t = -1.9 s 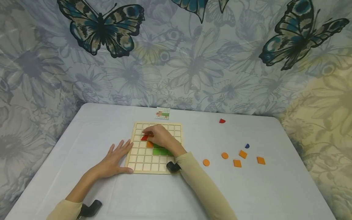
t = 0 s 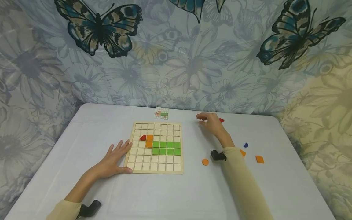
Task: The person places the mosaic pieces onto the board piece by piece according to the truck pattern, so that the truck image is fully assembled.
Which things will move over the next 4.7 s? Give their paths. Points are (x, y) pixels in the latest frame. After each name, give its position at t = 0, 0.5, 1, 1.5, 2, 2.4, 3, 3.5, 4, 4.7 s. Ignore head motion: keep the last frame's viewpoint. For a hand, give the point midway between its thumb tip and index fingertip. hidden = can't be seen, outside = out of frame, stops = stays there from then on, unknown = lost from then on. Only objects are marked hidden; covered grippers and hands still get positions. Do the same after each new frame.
red quarter-circle tile: (222, 120) (222, 120) (220, 121) (218, 121) (217, 123) (217, 125) (216, 128) (215, 127) (213, 128) (200, 128)
right hand: (203, 120) (221, 118) (226, 120) (224, 120) (222, 123) (220, 125) (222, 126) (222, 126) (219, 126) (206, 129)

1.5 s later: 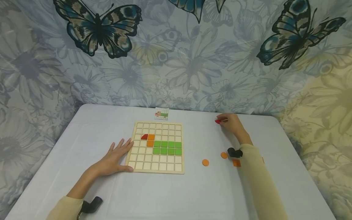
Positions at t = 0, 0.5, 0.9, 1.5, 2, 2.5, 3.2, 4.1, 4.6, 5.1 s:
red quarter-circle tile: (218, 122) (217, 123) (217, 126) (216, 128) (215, 128) (213, 128) (200, 129) (185, 132) (176, 133) (167, 133)
right hand: (224, 121) (222, 123) (221, 125) (222, 126) (222, 126) (219, 127) (206, 129) (189, 132) (180, 133) (172, 134)

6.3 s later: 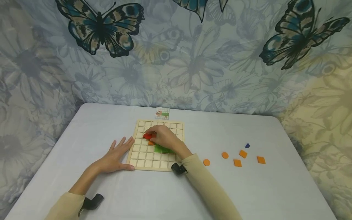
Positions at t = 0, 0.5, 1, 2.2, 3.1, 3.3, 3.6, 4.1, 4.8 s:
red quarter-circle tile: (149, 137) (144, 138) (139, 140) stops
right hand: (152, 137) (147, 137) (142, 139) (141, 140) (143, 139) (148, 140) (157, 139) (172, 137) (193, 137)

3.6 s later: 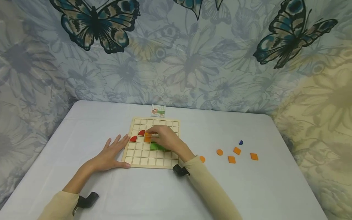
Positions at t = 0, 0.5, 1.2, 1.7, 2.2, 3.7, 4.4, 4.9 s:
orange square tile: (237, 150) (237, 150) (237, 150) (237, 150) hidden (238, 150) (233, 147) (224, 145)
right hand: (153, 137) (168, 135) (188, 135) (206, 136) (224, 141) (244, 151) (240, 148) (230, 145)

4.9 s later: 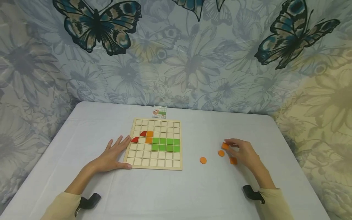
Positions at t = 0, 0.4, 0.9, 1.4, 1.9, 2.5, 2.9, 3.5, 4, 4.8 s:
orange square tile: (225, 146) (220, 144) (209, 143) (200, 141) (190, 140) (176, 141) (170, 141) (159, 145) (152, 146) (148, 147)
right hand: (232, 146) (226, 144) (215, 143) (205, 142) (194, 141) (180, 142) (174, 142) (163, 146) (156, 146) (151, 147)

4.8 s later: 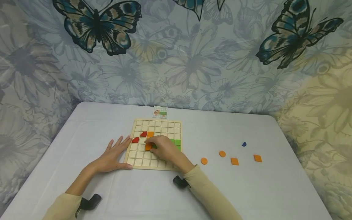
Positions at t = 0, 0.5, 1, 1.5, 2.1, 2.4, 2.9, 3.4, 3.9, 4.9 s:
right hand: (151, 147) (151, 147) (159, 146) (169, 144) (191, 145) (201, 146) (218, 150) (234, 155) (242, 162) (236, 156)

